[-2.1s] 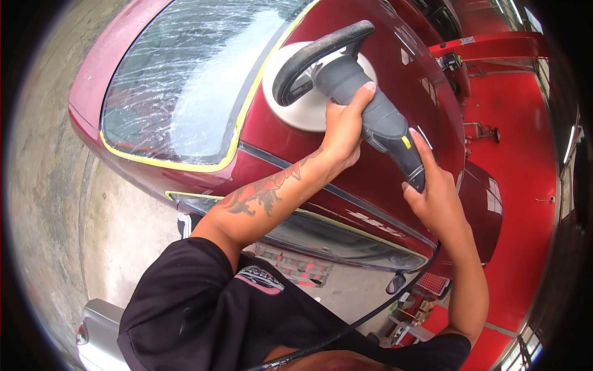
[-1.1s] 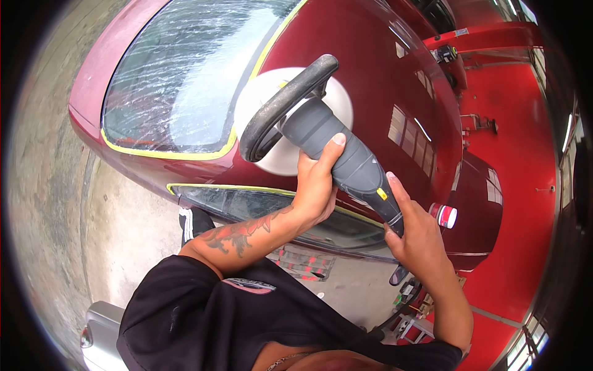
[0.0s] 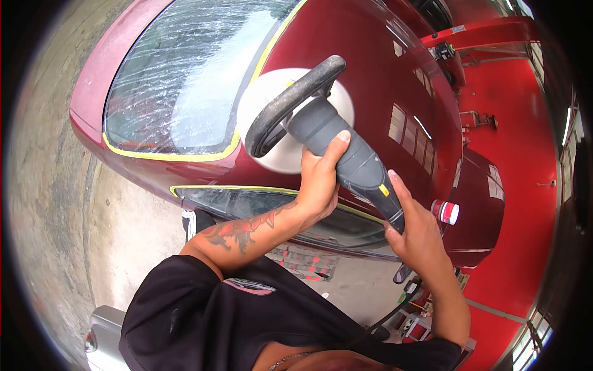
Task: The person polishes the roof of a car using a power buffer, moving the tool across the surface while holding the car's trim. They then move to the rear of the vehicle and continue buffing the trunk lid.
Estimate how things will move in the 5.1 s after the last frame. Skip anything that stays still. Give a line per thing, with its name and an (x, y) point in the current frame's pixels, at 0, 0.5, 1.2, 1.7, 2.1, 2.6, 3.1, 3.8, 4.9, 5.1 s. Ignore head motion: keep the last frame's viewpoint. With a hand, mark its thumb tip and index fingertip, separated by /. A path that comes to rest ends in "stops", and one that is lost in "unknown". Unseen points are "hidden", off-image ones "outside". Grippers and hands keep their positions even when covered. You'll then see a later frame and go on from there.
gray power buffer with white pad: (320, 127) (345, 45) (348, 54) (315, 132) (333, 117) (351, 47) (358, 26) (416, 72) (365, 63) (361, 74)
left hand: (342, 133)/(342, 132) (363, 45)/(365, 57) (367, 60)/(362, 63) (338, 153)/(320, 140) (353, 130)/(339, 122) (273, 156)/(270, 139) (270, 159)/(265, 141) (272, 158)/(267, 140) (277, 153)/(274, 140) (277, 151)/(274, 141)
right hand: (389, 228)/(395, 171) (395, 129)/(400, 84) (373, 136)/(389, 97) (349, 222)/(364, 184) (347, 203)/(371, 166) (350, 116)/(375, 86) (358, 56)/(378, 39) (407, 76)/(426, 69) (364, 105)/(387, 78) (357, 137)/(379, 105)

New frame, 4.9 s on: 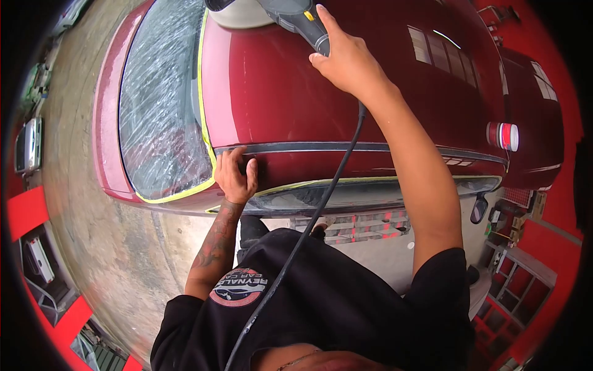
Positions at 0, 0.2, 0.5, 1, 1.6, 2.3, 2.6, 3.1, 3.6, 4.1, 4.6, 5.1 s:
gray power buffer with white pad: (281, 9) (274, 28) (275, 74) (265, 135) (386, 136) (245, 151) (285, 150) (427, 153) (478, 159) (408, 150) (266, 157) (359, 138)
left hand: (254, 158)/(244, 146) (252, 156)/(244, 148) (279, 178)/(271, 162) (284, 159)/(300, 148) (401, 176)/(384, 155) (267, 173)/(273, 161) (306, 183)/(302, 169) (430, 185)/(410, 164) (474, 181)/(457, 164) (418, 186)/(401, 168) (286, 169)/(291, 160) (316, 154)/(311, 146)
right hand: (315, 55)/(325, 6) (321, 102)/(329, 46) (328, 164)/(339, 106) (326, 219)/(333, 180) (364, 228)/(402, 203) (297, 228)/(302, 198) (307, 234)/(328, 208) (377, 228)/(413, 208) (428, 213)/(456, 202) (377, 231)/(412, 209) (321, 232)/(328, 201) (367, 223)/(399, 185)

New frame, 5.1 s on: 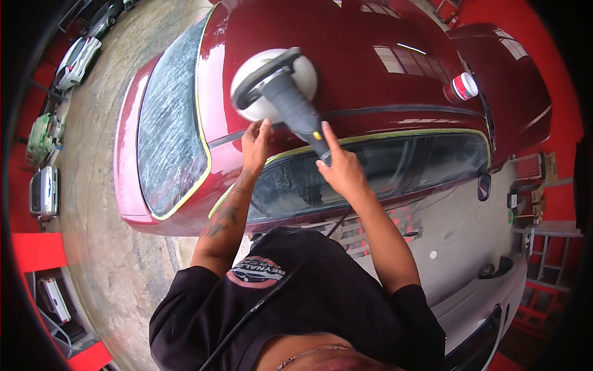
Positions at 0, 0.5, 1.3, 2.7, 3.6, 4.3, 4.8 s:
gray power buffer with white pad: (283, 95) (366, 70) (236, 76) (425, 76) (257, 70) (270, 22) (353, 6)
left hand: (266, 119)/(269, 123) (284, 139)/(273, 136) stops
right hand: (319, 164)/(327, 121) (375, 141)/(396, 109) (279, 125)/(276, 84) (419, 133)/(440, 115) (304, 125)/(305, 85) (295, 59)/(301, 32) (361, 43)/(375, 27)

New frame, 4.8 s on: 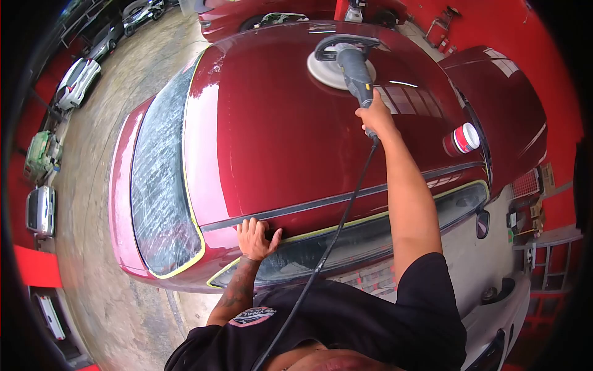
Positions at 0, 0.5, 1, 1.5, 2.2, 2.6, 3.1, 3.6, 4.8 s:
gray power buffer with white pad: (351, 65) (266, 47) (214, 73) (274, 60) (298, 52) (237, 52) (213, 81) (218, 123) (276, 202)
left hand: (280, 230)/(265, 229) (280, 229)/(266, 229) (279, 229)/(266, 229) (280, 229)/(265, 229) (279, 229)/(265, 229) (280, 228)/(267, 229) (280, 229)/(266, 229) (279, 228)/(266, 229) (286, 214)/(300, 211)
right hand: (360, 113)/(375, 89) (284, 79)/(290, 57) (244, 99)/(241, 76) (296, 101)/(304, 75) (311, 95)/(325, 70) (257, 83)/(262, 60) (245, 112)/(244, 83) (265, 170)/(260, 129) (312, 274)/(323, 241)

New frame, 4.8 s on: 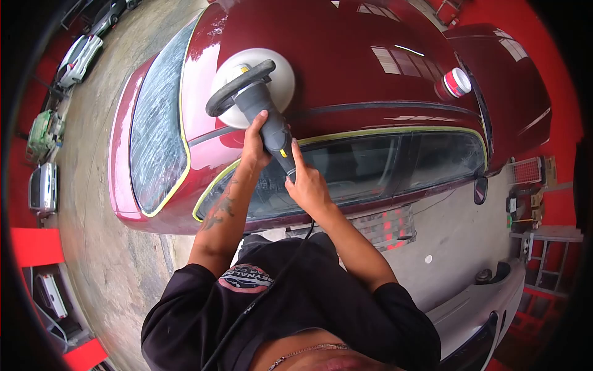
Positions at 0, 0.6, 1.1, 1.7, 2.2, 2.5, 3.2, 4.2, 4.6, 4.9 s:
gray power buffer with white pad: (254, 100) (400, 91) (315, 95) (246, 113) (376, 84) (429, 82) (400, 69) (393, 33) (388, 25) (377, 32)
left hand: (263, 111)/(279, 116) (408, 104)/(398, 107) (323, 110)/(327, 115) (248, 119)/(263, 120) (377, 94)/(377, 103) (431, 93)/(424, 99) (407, 73)/(402, 81) (399, 28)/(393, 37) (395, 22)/(389, 30) (382, 29)/(380, 38)
right hand: (288, 181)/(297, 139) (386, 159)/(414, 134) (327, 180)/(346, 143) (287, 185)/(290, 140) (384, 162)/(400, 126) (432, 150)/(444, 122) (442, 105)/(443, 102) stops

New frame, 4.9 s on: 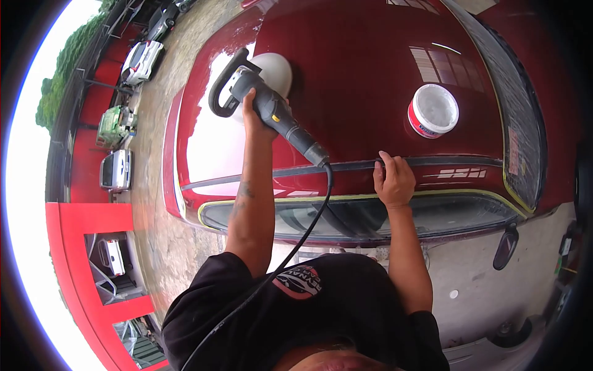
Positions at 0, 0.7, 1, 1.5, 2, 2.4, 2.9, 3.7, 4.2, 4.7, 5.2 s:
gray power buffer with white pad: (254, 92) (272, 108) (250, 122) (209, 143) (245, 67) (297, 39) (237, 86) (197, 106) (206, 71) (218, 56) (212, 82)
left hand: (250, 90)/(272, 90) (279, 106)/(296, 107) (260, 117)/(275, 115) (256, 173)/(255, 179) stops
right hand: (379, 162)/(382, 152) (354, 170)/(361, 142) (296, 185)/(296, 138) (255, 184)/(241, 146) (279, 113)/(278, 73) (330, 94)/(337, 51) (283, 129)/(275, 87) (234, 129)/(222, 99) (235, 88)/(228, 63) (253, 74)/(246, 45) (260, 101)/(244, 71)

